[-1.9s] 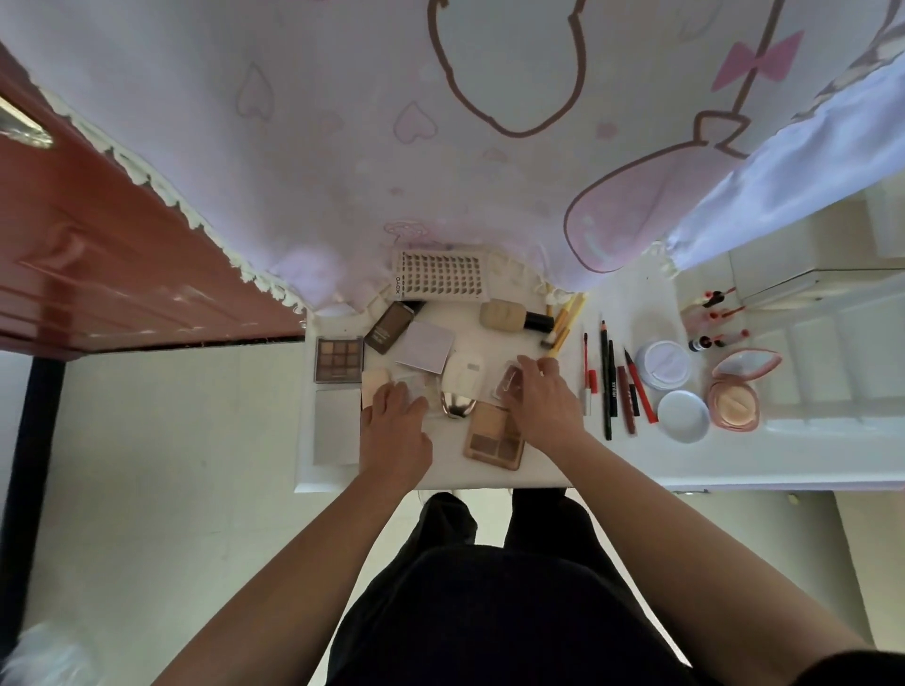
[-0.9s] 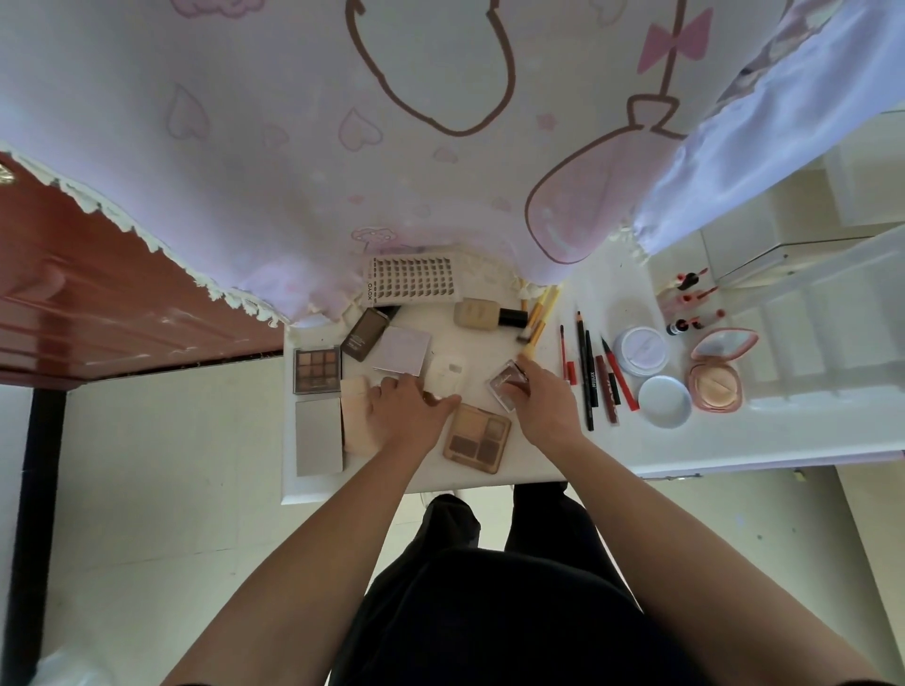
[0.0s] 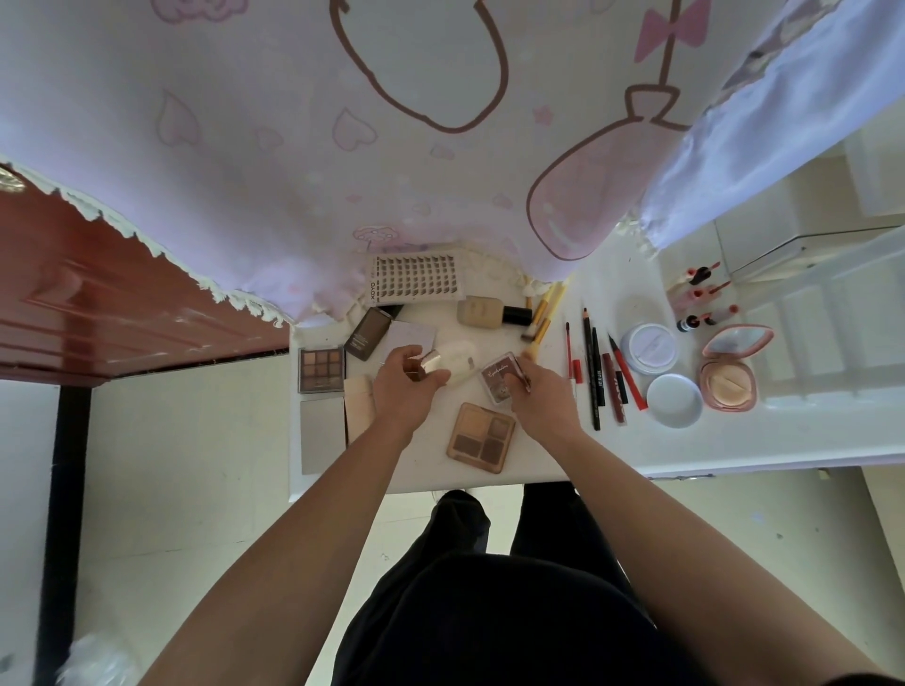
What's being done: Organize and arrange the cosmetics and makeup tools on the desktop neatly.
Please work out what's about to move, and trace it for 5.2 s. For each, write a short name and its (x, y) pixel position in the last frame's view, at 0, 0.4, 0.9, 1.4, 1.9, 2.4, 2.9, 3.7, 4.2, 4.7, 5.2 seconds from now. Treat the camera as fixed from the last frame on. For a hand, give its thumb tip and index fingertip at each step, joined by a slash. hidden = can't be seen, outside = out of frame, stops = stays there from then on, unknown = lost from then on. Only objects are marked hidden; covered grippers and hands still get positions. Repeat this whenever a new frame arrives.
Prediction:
large yellow powder brush: (549, 315) (549, 315) (552, 310) (628, 310) (634, 342) (654, 357) (621, 317) (689, 365) (651, 312) (637, 284) (618, 284)
medium yellow brush with dark tip: (539, 317) (539, 317) (539, 317) (539, 317) (539, 317) (550, 304) (537, 321) (654, 345) (619, 302) (606, 285) (601, 291)
thin yellow makeup brush: (527, 297) (527, 297) (527, 297) (527, 297) (527, 297) (527, 297) (527, 297) (538, 297) (557, 318) (546, 323) (546, 322)
beige foundation bottle: (481, 311) (481, 311) (481, 311) (478, 310) (464, 305) (459, 310) stops
black foundation cap with applicator: (518, 315) (518, 315) (518, 315) (515, 315) (495, 299) stops
left hand: (447, 371)/(424, 350) (433, 366)/(419, 356) (431, 366)/(412, 352) (486, 347)/(504, 323) (480, 337)/(484, 309) (533, 321)/(522, 316) (529, 284)/(532, 296) (540, 314)/(535, 325) (552, 348)/(538, 361) (543, 349)/(544, 367) (545, 345)/(543, 367)
right hand: (513, 373)/(508, 370) (525, 349)/(547, 355) (541, 327)/(542, 339) (669, 311)/(640, 307) (637, 339)/(634, 319) (646, 354)/(656, 338) (602, 321)/(597, 323) (668, 374)/(669, 391) (638, 318)/(645, 339) (636, 294)/(638, 301) (631, 303)/(627, 303)

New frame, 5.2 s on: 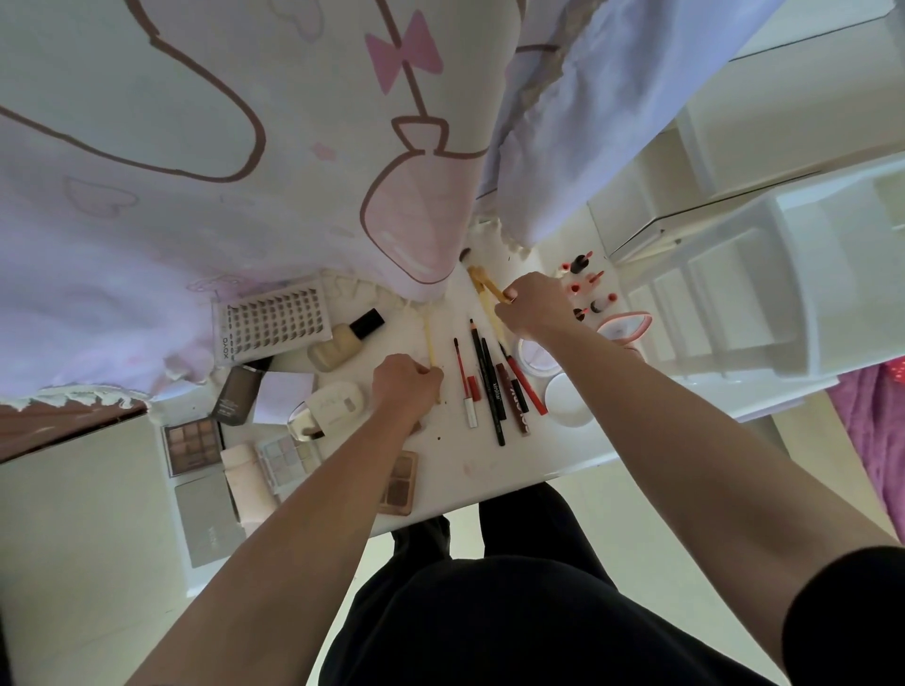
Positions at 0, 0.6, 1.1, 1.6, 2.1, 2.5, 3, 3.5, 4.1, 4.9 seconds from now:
white oval cosmetic bottle: (337, 405) (337, 405) (337, 405) (337, 405) (337, 405) (332, 411) (321, 440) (325, 431) (339, 434) (354, 426)
shiny gold bottle cap: (305, 423) (305, 423) (305, 423) (305, 423) (305, 423) (298, 423) (310, 417) (285, 421) (299, 428) (307, 414)
large yellow powder brush: (496, 291) (502, 271) (502, 278) stops
thin yellow makeup brush: (430, 345) (430, 346) (433, 354) (409, 377) stops
left hand: (434, 369)/(434, 394) (431, 367)/(433, 389) (432, 366)/(430, 391) (384, 358)/(377, 386) (261, 437)/(255, 463) (305, 434)/(278, 426) (306, 426)/(307, 412) (285, 407)/(282, 418) (288, 401)/(312, 415) (294, 405)/(312, 391)
right hand: (514, 307)/(513, 305) (504, 285)/(511, 286) (500, 289)/(509, 272) (509, 303)/(513, 290) (413, 404)/(422, 387) (397, 448)/(400, 403) (344, 449)/(355, 389) (322, 455)/(334, 429) (336, 461)/(343, 425) (351, 451)/(358, 414)

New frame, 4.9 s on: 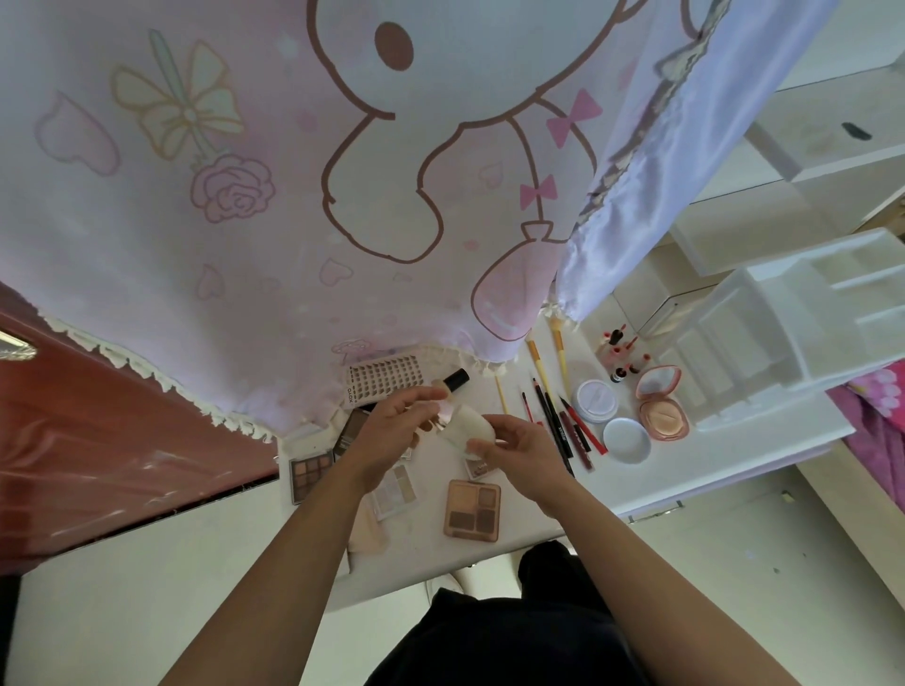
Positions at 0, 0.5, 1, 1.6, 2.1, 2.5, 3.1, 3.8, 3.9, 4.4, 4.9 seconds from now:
white oval cosmetic bottle: (471, 429) (477, 424) (491, 415) (506, 396) (487, 386) stops
shiny gold bottle cap: (441, 414) (449, 403) (418, 387) (450, 432) (470, 415) stops
beige foundation bottle: (432, 397) (432, 397) (432, 397) (432, 397) (435, 394) (434, 395) (429, 408) (412, 445) (414, 444) (427, 447) (417, 443)
black foundation cap with applicator: (455, 379) (455, 379) (455, 379) (455, 379) (456, 379) (454, 381) (447, 384) (442, 434) (448, 435) (468, 446) (477, 438)
left hand: (437, 403)/(449, 394) (435, 385)/(454, 391) (413, 373)/(419, 390) (455, 429)/(444, 431) (440, 414)/(434, 401) (440, 426)/(430, 404) (439, 416)/(419, 406) (384, 421)/(414, 441) (386, 418)/(413, 439) (403, 415)/(424, 432) (389, 413)/(413, 433)
right hand: (469, 448)/(471, 424) (480, 439)/(482, 416) (492, 427)/(498, 409) (500, 408)/(510, 392) (481, 400)/(499, 379) (520, 410)/(521, 386) (509, 429)/(502, 427) (446, 417)/(452, 420) (449, 416)/(455, 419) (460, 413)/(457, 447) (472, 428)/(462, 438)

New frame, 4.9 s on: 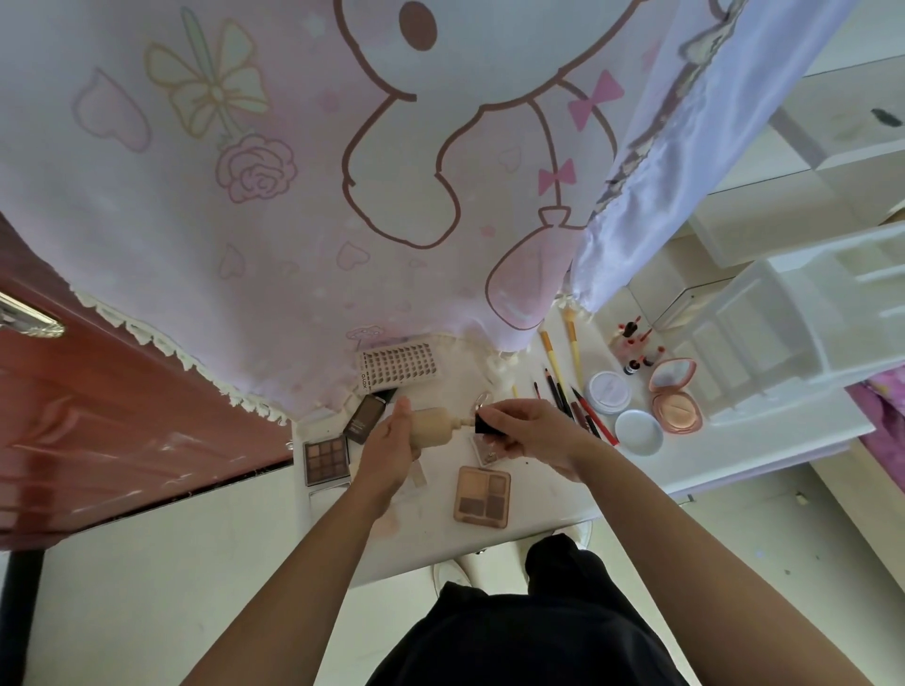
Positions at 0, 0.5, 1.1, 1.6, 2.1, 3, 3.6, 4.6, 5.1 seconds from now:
beige foundation bottle: (430, 427) (439, 413) (469, 405) (534, 449) stops
black foundation cap with applicator: (489, 423) (544, 419) (577, 410) (583, 435) (562, 453) stops
tan contour palette: (482, 496) (482, 496) (482, 496) (482, 496) (482, 496) (475, 499) (443, 473) (509, 500) (468, 513)
left hand: (402, 396)/(425, 418) (423, 405)/(445, 416) (482, 417)/(467, 402) (543, 461)/(539, 443) (521, 471)/(518, 435) (411, 522)/(411, 480) (424, 430)/(464, 459) (471, 505)/(458, 469) (432, 515)/(435, 504)
right hand: (484, 413)/(474, 423) (542, 416)/(532, 405) (571, 411)/(571, 405) (580, 447)/(592, 433) (555, 460)/(565, 451) (478, 530)/(491, 476) (442, 519)/(457, 438) (552, 478)/(548, 427) (506, 442)/(495, 434)

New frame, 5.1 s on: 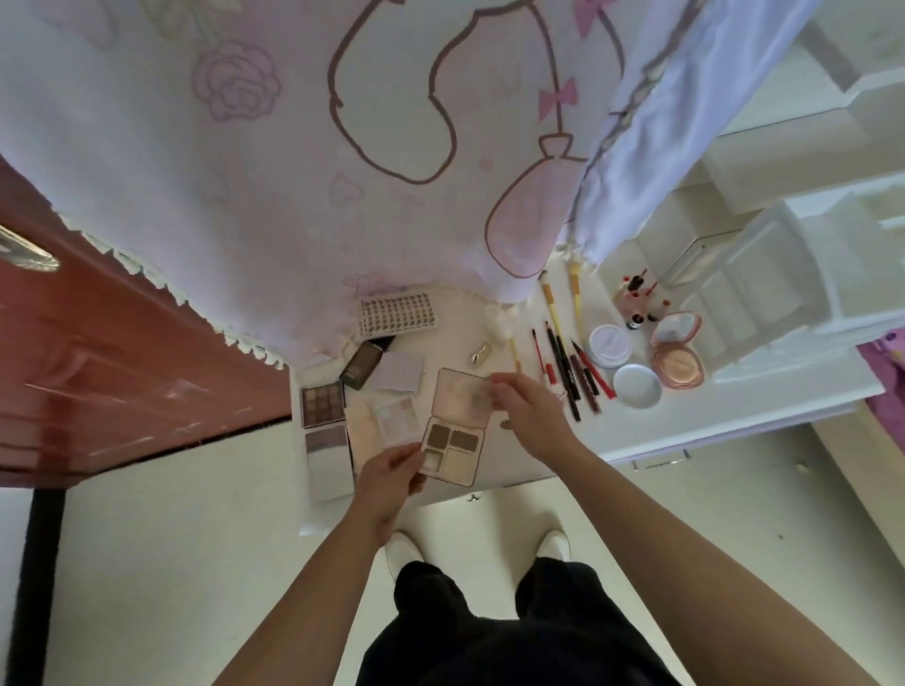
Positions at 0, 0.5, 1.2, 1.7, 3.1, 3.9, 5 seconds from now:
small clear four-color eyeshadow case: hidden (482, 412) (530, 454) (526, 452) (454, 398) (454, 397) (465, 365)
tan contour palette: (452, 450) (404, 426) (470, 400) (472, 420) stops
left hand: (422, 458)/(426, 449) (392, 455)/(392, 448) (450, 427)/(449, 423) (451, 426)/(445, 436) (449, 372)/(462, 379) (452, 377)/(465, 386) (441, 350)/(463, 346)
right hand: (498, 388)/(487, 382) (473, 451)/(469, 407) (519, 468)/(535, 449) (513, 470)/(535, 429) (457, 430)/(446, 363) (450, 430)/(443, 361) (483, 371)/(462, 362)

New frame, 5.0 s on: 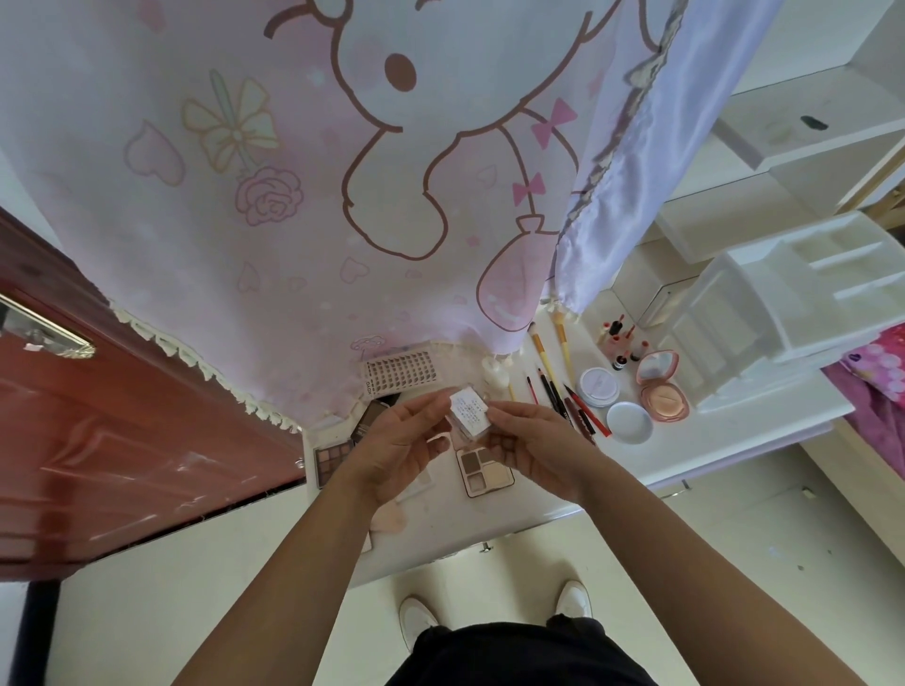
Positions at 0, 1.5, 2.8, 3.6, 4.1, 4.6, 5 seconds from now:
small clear four-color eyeshadow case: (471, 413) (457, 430) (426, 397) (463, 391) stops
tan contour palette: (484, 470) (484, 470) (466, 459) (482, 461) (481, 460) (472, 449) (468, 456)
false eyelash box: (400, 372) (400, 372) (400, 372) (400, 372) (402, 370) (377, 381) (369, 430)
left hand: (452, 401)/(470, 395) (454, 434)/(463, 415) (399, 379)/(394, 378) (438, 357)/(443, 352) (380, 382)/(368, 387) (342, 388)/(346, 387) (329, 413)/(339, 406)
right hand: (489, 416)/(469, 410) (468, 456)/(454, 440) (460, 458)/(461, 445) (489, 481)/(497, 470) (486, 489)/(499, 474) (458, 472)/(473, 454) (361, 486)/(417, 409)

